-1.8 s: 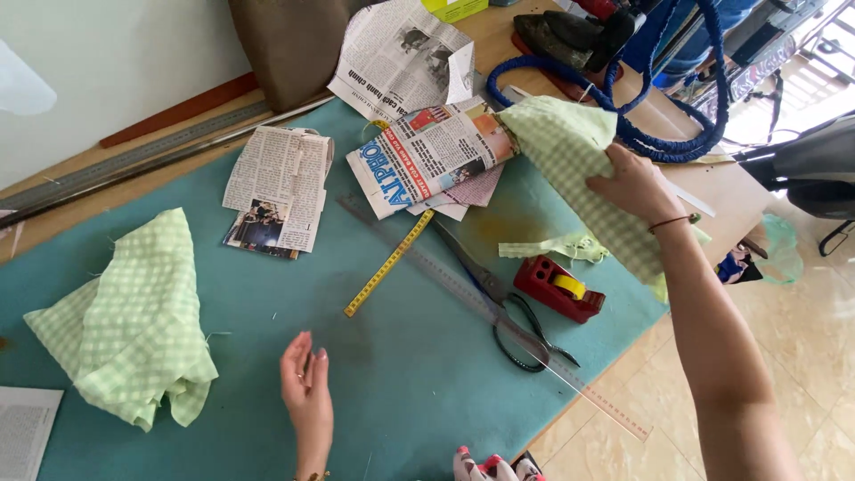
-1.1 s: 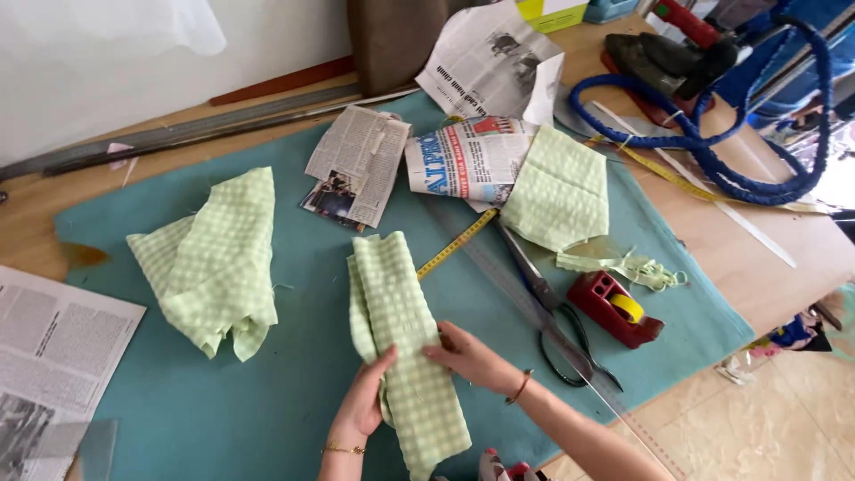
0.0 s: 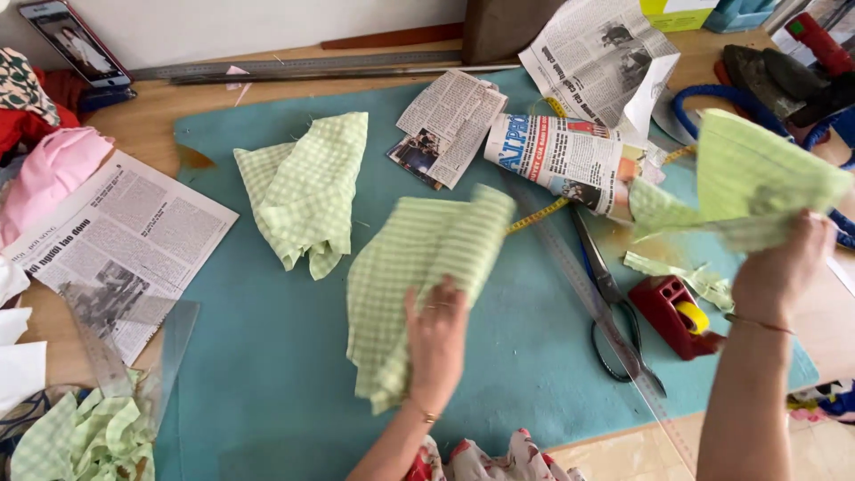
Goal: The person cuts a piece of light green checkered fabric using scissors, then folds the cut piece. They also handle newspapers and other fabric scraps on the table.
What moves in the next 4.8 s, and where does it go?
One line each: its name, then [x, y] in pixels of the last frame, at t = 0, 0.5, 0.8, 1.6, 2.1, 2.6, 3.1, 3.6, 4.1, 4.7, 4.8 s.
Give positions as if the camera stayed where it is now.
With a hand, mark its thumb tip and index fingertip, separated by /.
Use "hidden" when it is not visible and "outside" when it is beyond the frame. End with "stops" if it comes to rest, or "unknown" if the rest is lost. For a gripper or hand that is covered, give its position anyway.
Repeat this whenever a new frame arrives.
large folded green checkered fabric piece: [417, 287] [457, 312] [459, 324] [455, 318] [466, 317] [452, 303] [430, 282] [444, 312] [475, 342] [550, 340] [548, 336]
small green checkered fabric piece: [748, 180] [775, 314] [741, 277] [524, 346] [502, 301] hidden hidden hidden hidden hidden hidden
loosely folded green checkered fabric: [307, 191] [307, 191] [307, 191] [307, 191] [307, 191] [307, 191] [307, 191] [307, 191] [356, 211] [383, 264] [381, 263]
left hand: [450, 310]/[452, 282] [492, 384]/[474, 342] [509, 396]/[507, 382] [513, 418]/[503, 383] [469, 389]/[452, 368] [430, 347]/[420, 346] [385, 333]/[366, 318] [293, 255]/[266, 243] [339, 215]/[340, 196] [383, 259]/[359, 231] [393, 275]/[376, 260]
right hand: [805, 215]/[798, 204] outside [847, 296]/[823, 261] [533, 334]/[527, 305] [515, 365]/[486, 346] [479, 350]/[463, 319] [420, 281]/[416, 264] [441, 286]/[455, 290] [482, 365]/[496, 335] [560, 356]/[565, 344] [556, 351]/[561, 340]

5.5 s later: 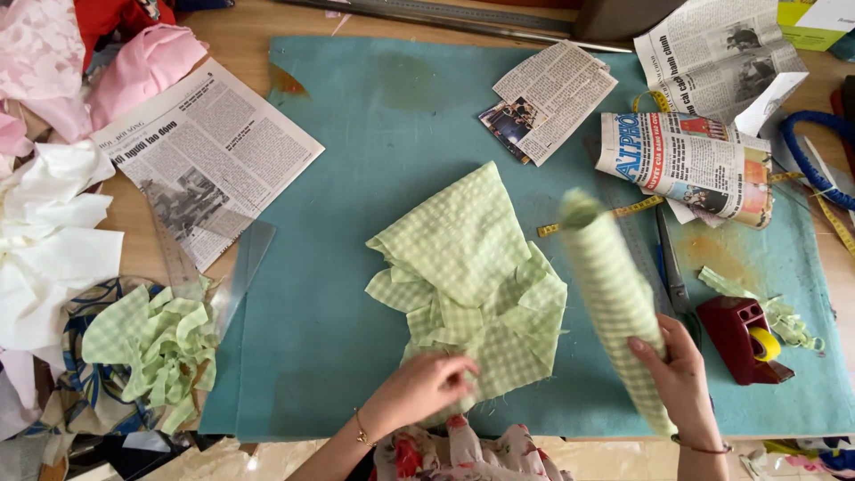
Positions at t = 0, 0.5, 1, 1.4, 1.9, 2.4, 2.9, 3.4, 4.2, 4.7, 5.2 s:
large folded green checkered fabric piece: [619, 307] [527, 268] [530, 245] [528, 284] [474, 335] [487, 331] [488, 315] [485, 267] [454, 203] [459, 228] [517, 265]
loosely folded green checkered fabric: [474, 287] [468, 296] [467, 298] [464, 275] [457, 275] [451, 270] [451, 264] [441, 246] [419, 209] [418, 213] [497, 232]
short green fabric scrap strip: hidden hidden hidden hidden hidden hidden hidden hidden hidden [154, 308] [70, 283]
left hand: [473, 402]/[472, 385] [486, 384]/[490, 362] [574, 333]/[580, 301] [473, 355]/[475, 343] [467, 387]/[467, 378] [463, 359]/[475, 338] [468, 336]/[461, 319] [426, 263]/[414, 252] [419, 204]/[407, 202] [195, 291]/[174, 291] [107, 289]/[103, 298]
right hand: [639, 340]/[648, 317] [580, 298]/[578, 265] [587, 279]/[582, 244] [575, 293]/[560, 264] [492, 322]/[485, 311] [519, 394]/[493, 352] [505, 310]/[505, 297] [468, 300]/[454, 269] [433, 209]/[430, 183] [444, 218]/[465, 211] [524, 246]/[525, 249]

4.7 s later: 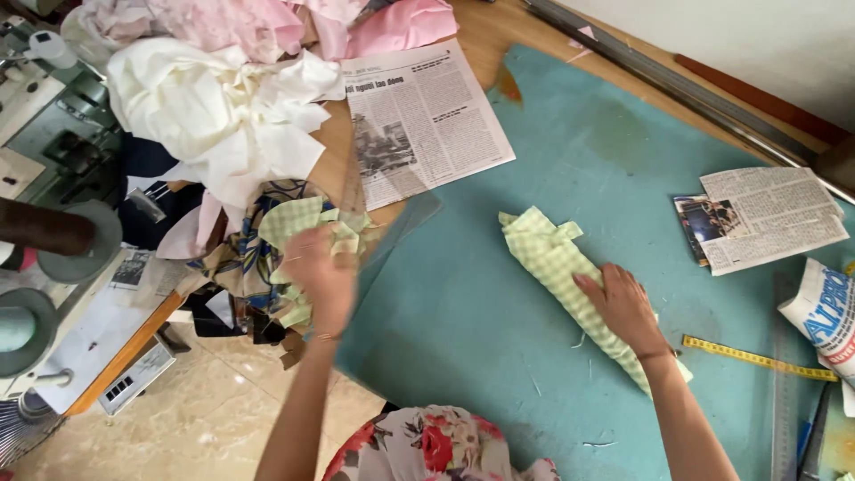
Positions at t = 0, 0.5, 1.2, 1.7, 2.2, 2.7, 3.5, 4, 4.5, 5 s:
large folded green checkered fabric piece: [588, 297] [630, 363] [716, 452] [631, 380] [756, 427] outside [589, 365] [620, 378] [673, 397] [651, 410]
loosely folded green checkered fabric: [558, 265] [630, 322] [740, 421] [644, 340] [799, 395] outside [600, 336] [634, 346] [696, 360] [680, 378]
short green fabric scrap strip: [327, 240] [298, 197] [621, 316] [621, 316] [621, 316] [621, 316] [621, 316] [621, 316] [621, 316] hidden
long green fabric strip with wide end: [294, 224] [294, 224] [294, 224] [318, 245] [580, 310] [714, 410] [659, 361] [713, 381] [737, 415] [618, 367]
left hand: [352, 239]/[338, 232] [307, 210]/[300, 215] [491, 296]/[490, 282] [407, 257]/[408, 259] [622, 375]/[625, 374] [521, 301]/[513, 312] [520, 298]/[485, 306] [542, 325]/[551, 319] [634, 397]/[637, 375] [625, 399]/[629, 395]
right hand: [578, 280]/[600, 284] [650, 349]/[647, 351] [753, 464]/[718, 439] [666, 375]/[624, 361] [783, 472]/[720, 432] outside/[820, 475] [607, 345]/[612, 356] [607, 345]/[631, 344] [735, 436]/[745, 434] [679, 375]/[661, 352]

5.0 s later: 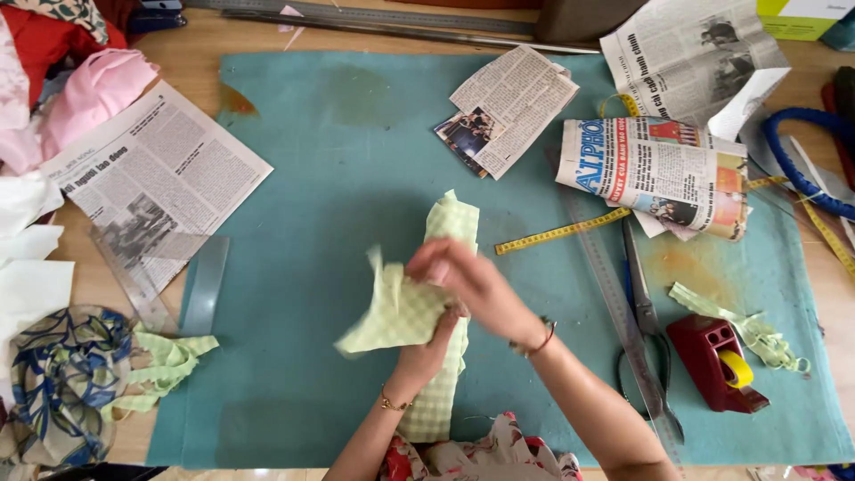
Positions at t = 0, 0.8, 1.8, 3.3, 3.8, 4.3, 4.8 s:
loosely folded green checkered fabric: [448, 287] [453, 274] [435, 263] [448, 258] stops
long green fabric strip with wide end: [398, 307] [408, 283] [406, 304] [424, 297] [449, 288] [443, 287] [452, 287]
left hand: [455, 319]/[460, 312] [440, 296]/[442, 295] [433, 308]/[434, 295] [405, 291]/[421, 298] [449, 321]/[442, 306] [455, 304]/[450, 297] [448, 294]/[437, 281]
right hand: [429, 291]/[414, 277] [493, 313]/[494, 321] [471, 276]/[471, 281] [500, 300]/[509, 302] [448, 330]/[455, 321] [461, 265]/[432, 276] [475, 260]/[473, 262]

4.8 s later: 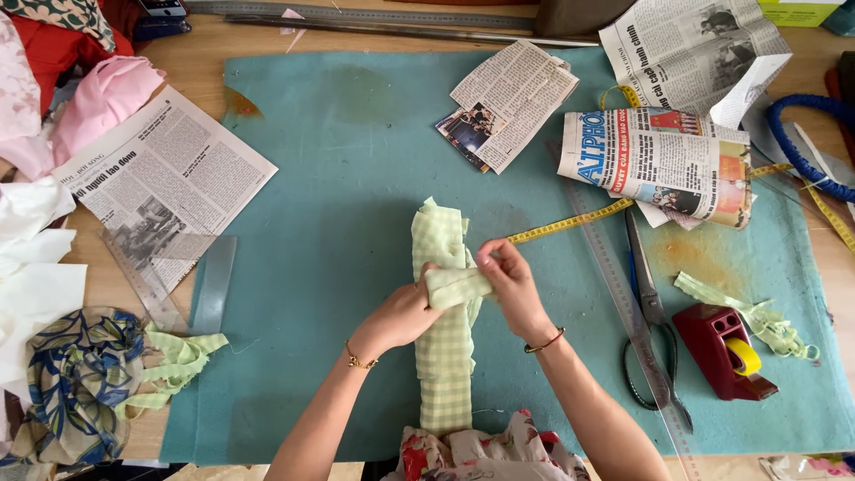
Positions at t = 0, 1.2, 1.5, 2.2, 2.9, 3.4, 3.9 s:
long green fabric strip with wide end: [454, 286] [437, 282] [443, 280] [441, 287] [451, 297] stops
left hand: [452, 293]/[441, 280] [420, 274]/[425, 269] [427, 271]/[425, 269] [434, 290]/[422, 272] [438, 304]/[429, 294] [452, 312]/[446, 308] [448, 318]/[444, 320]
right hand: [478, 259]/[476, 262] [439, 314]/[442, 298] [456, 269]/[460, 270] [447, 306]/[445, 294] [456, 302]/[452, 299] [459, 293]/[456, 303] [458, 289]/[455, 302]

